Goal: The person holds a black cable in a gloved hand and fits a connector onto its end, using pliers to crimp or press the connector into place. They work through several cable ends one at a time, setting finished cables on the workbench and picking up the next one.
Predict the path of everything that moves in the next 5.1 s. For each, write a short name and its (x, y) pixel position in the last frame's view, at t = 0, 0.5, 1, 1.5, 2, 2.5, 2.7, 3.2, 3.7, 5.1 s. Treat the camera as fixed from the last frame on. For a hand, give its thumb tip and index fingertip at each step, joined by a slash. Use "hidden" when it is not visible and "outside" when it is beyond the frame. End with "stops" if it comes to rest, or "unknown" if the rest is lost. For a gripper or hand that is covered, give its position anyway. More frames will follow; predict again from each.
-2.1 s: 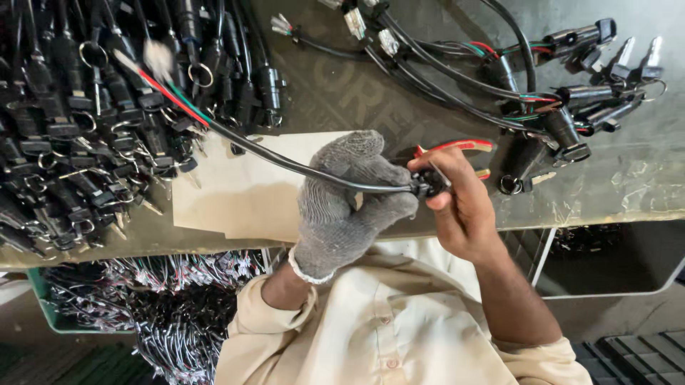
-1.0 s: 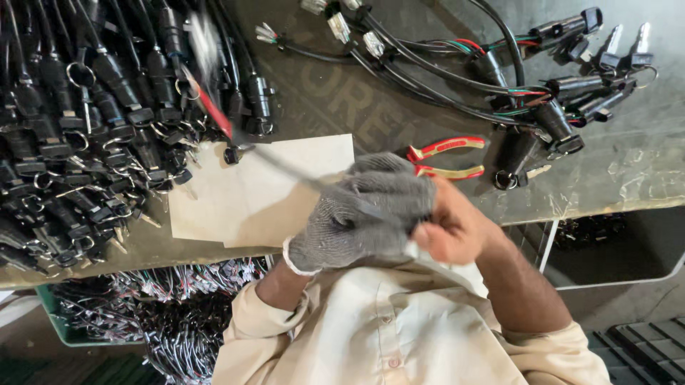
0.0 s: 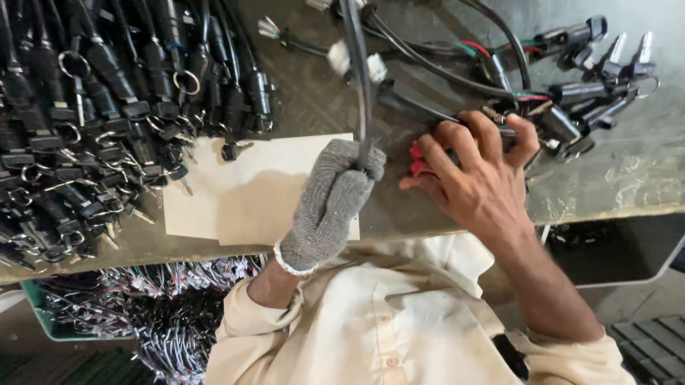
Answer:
red and yellow needle-nose pliers: (420, 160) (444, 196) (420, 195) (421, 185) (425, 196) (416, 198) (426, 203) (403, 175) (413, 162) (413, 162)
black cable with ignition switch: (364, 107) (460, 151) (456, 153) (419, 133) (427, 134) (438, 129) (468, 188) (433, 115) hidden hidden
black cable with ignition switch: (476, 87) (476, 87) (476, 87) (476, 87) (476, 87) (476, 87) (476, 87) (476, 87) (506, 73) (324, 188)
left hand: (360, 177)/(371, 158) (382, 215)/(401, 179) (374, 220)/(382, 168) (392, 231)/(372, 163) (382, 209)/(374, 164) (394, 223)/(379, 161) (401, 255)/(408, 184) (373, 193)/(344, 134) (330, 158)/(273, 103) (329, 206)/(348, 181)
right hand: (408, 177)/(430, 131) (424, 200)/(422, 170) (407, 190)/(414, 166) (408, 192)/(416, 164) (412, 201)/(432, 182) (394, 197)/(414, 179) (378, 193)/(410, 178) (389, 188)/(407, 156) (531, 79)/(544, 75) (396, 228)/(398, 218)

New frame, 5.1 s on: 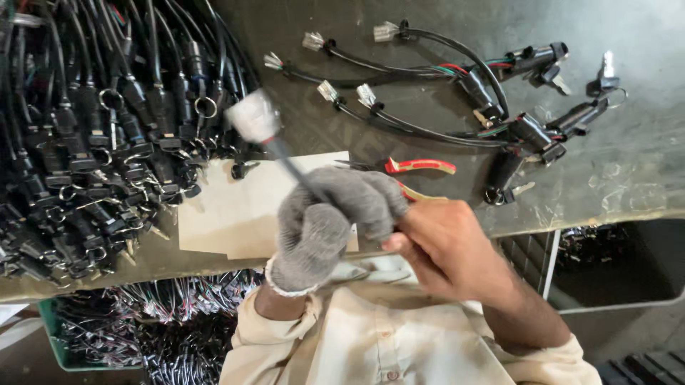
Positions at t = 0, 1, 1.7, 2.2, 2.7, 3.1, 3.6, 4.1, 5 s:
red and yellow needle-nose pliers: (405, 173) (405, 173) (405, 173) (405, 173) (405, 173) (398, 176) (392, 178) (429, 193) (421, 204)
black cable with ignition switch: (321, 196) (380, 135) (308, 200) (322, 155) (331, 275) (364, 138) (346, 133) (439, 168) (428, 147)
left hand: (325, 212)/(345, 192) (363, 179)/(391, 164) (404, 220)/(388, 192) (408, 211)/(392, 168) (402, 266)/(413, 234) (408, 220)/(413, 190) (363, 192)/(371, 174) (382, 224)/(394, 182) (390, 228)/(379, 178)
right hand: (392, 236)/(394, 228) (495, 164)/(482, 101) (412, 212)/(406, 180) (414, 207)/(396, 202) (414, 261)/(380, 249) (417, 218)/(419, 183) (389, 200)/(407, 157) (419, 202)/(417, 177) (410, 209)/(417, 187)

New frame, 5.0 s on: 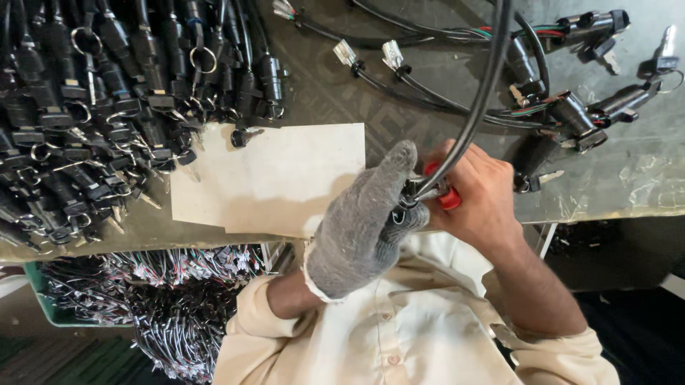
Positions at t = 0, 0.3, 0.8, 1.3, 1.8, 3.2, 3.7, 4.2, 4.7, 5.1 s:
red and yellow needle-nose pliers: (440, 186) (442, 191) (438, 192) (443, 201) (417, 158) (433, 151) stops
black cable with ignition switch: (471, 126) (469, 123) (482, 128) (485, 150) (163, 90) hidden hidden hidden hidden hidden
black cable with ignition switch: (484, 113) (484, 113) (484, 113) (484, 113) (484, 113) (343, 264) (341, 181) (540, 123) hidden hidden
bunch of black cables with ignition switches: (533, 94) (533, 94) (533, 94) (533, 94) (533, 94) (533, 94) (533, 94) (533, 94) (533, 94) (544, 84)
left hand: (405, 211)/(402, 157) (398, 200)/(400, 153) (412, 214)/(415, 158) (410, 239)/(418, 176) (227, 122)/(138, 74) (370, 147)/(397, 137) (315, 195)/(367, 166) (449, 214)/(443, 158) (393, 189)/(378, 138) (389, 179)/(385, 147)
right hand: (423, 189)/(435, 168) (425, 192)/(446, 175) (421, 188)/(432, 174) (400, 189)/(417, 176) (396, 176)/(432, 122) (385, 273)/(367, 252) (368, 219)/(368, 215) (587, 116)/(556, 88) outside (554, 119)/(553, 103)

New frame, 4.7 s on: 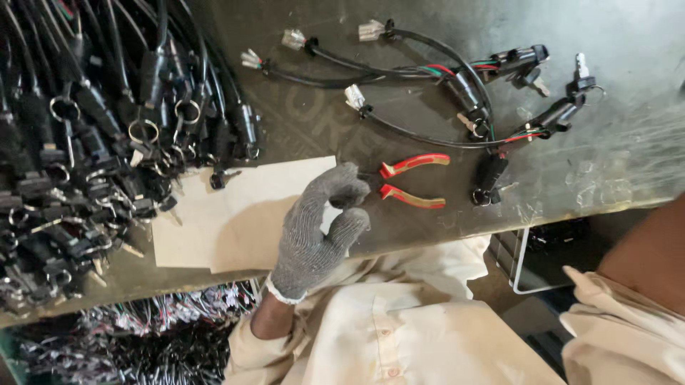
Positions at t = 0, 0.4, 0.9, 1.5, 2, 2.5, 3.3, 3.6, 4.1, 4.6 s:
black cable with ignition switch: (391, 72) (391, 72) (391, 72) (391, 72) (422, 26) (435, 68) (274, 85) (232, 109) (310, 172) (361, 240)
bunch of black cables with ignition switches: (484, 107) (487, 110) (491, 92) (505, 65) (520, 41) (512, 121) (529, 191) (571, 148) (446, 61) (443, 74)
left hand: (368, 214)/(348, 169) (364, 204)/(356, 176) (376, 202)/(369, 180) (377, 200)/(370, 175) (367, 197)/(358, 163) (457, 185)/(425, 111) (289, 83)/(300, 79) (275, 137)/(286, 132) (357, 227)/(358, 216) (374, 199)/(390, 184)
right hand: (592, 123)/(611, 64) (501, 138)/(497, 125) (495, 102)/(514, 64) (397, 63)/(414, 41) (500, 4)/(515, 4) (654, 16)/(631, 43) (684, 135)/(642, 151) (590, 75)/(570, 88) (385, 130)/(388, 102) (402, 319)/(397, 317)

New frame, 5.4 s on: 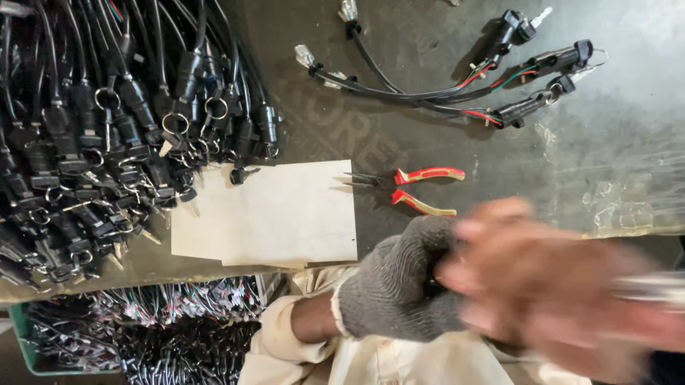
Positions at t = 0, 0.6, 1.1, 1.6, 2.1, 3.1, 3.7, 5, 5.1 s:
red and yellow needle-nose pliers: (411, 187) (411, 187) (411, 187) (411, 187) (411, 187) (411, 187) (412, 175) (420, 200) (416, 198)
black cable with ignition switch: (514, 280) (466, 170) (352, 217) (312, 224) (324, 179) (369, 148) (400, 142) (434, 174) (426, 161)
left hand: (439, 286)/(432, 244) (400, 217)/(423, 228) (402, 225)/(393, 191) (403, 216)/(391, 197) (400, 210)/(396, 178) (409, 229)/(409, 204) (370, 205)/(380, 189) (386, 240)/(380, 173) (391, 242)/(378, 173)
right hand: (569, 309)/(520, 295) (582, 142)/(545, 120) (414, 210)/(427, 173) (415, 205)/(413, 179) (418, 211)/(404, 192) (413, 231)/(402, 202) (404, 197)/(428, 170) (388, 200)/(412, 183) (402, 203)/(409, 183)

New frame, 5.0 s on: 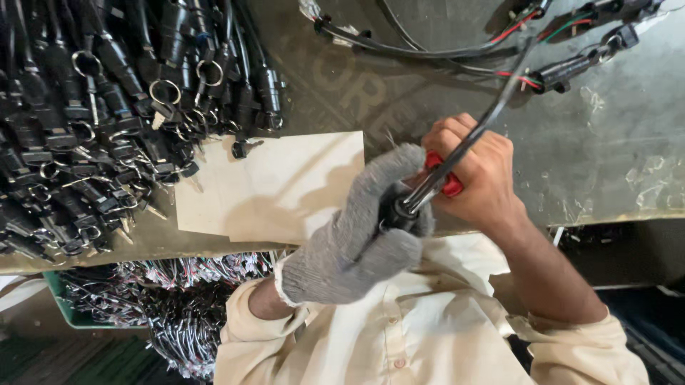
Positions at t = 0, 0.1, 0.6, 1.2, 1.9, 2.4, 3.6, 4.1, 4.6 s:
red and yellow needle-nose pliers: (442, 175) (437, 173) (440, 197) (437, 194) (420, 162) (440, 147) stops
black cable with ignition switch: (462, 148) (453, 132) (466, 133) (477, 164) (359, 157) hidden hidden hidden hidden
black cable with ignition switch: (490, 73) (490, 73) (490, 73) (490, 73) (490, 73) (568, 30) (341, 186) (532, 302) (407, 117)
left hand: (403, 222)/(397, 146) (408, 223)/(396, 146) (399, 209)/(388, 163) (416, 246)/(416, 176) (364, 184)/(332, 118) (375, 163)/(336, 110) (351, 198)/(386, 174) (505, 321)/(501, 267) (383, 188)/(412, 165)
right hand: (405, 172)/(433, 154) (420, 176)/(429, 154) (425, 194)/(437, 171) (396, 188)/(425, 175) (400, 173)/(428, 145) (565, 59)/(585, 70) (394, 210)/(407, 205) outside/(616, 308) (437, 147)/(427, 131)

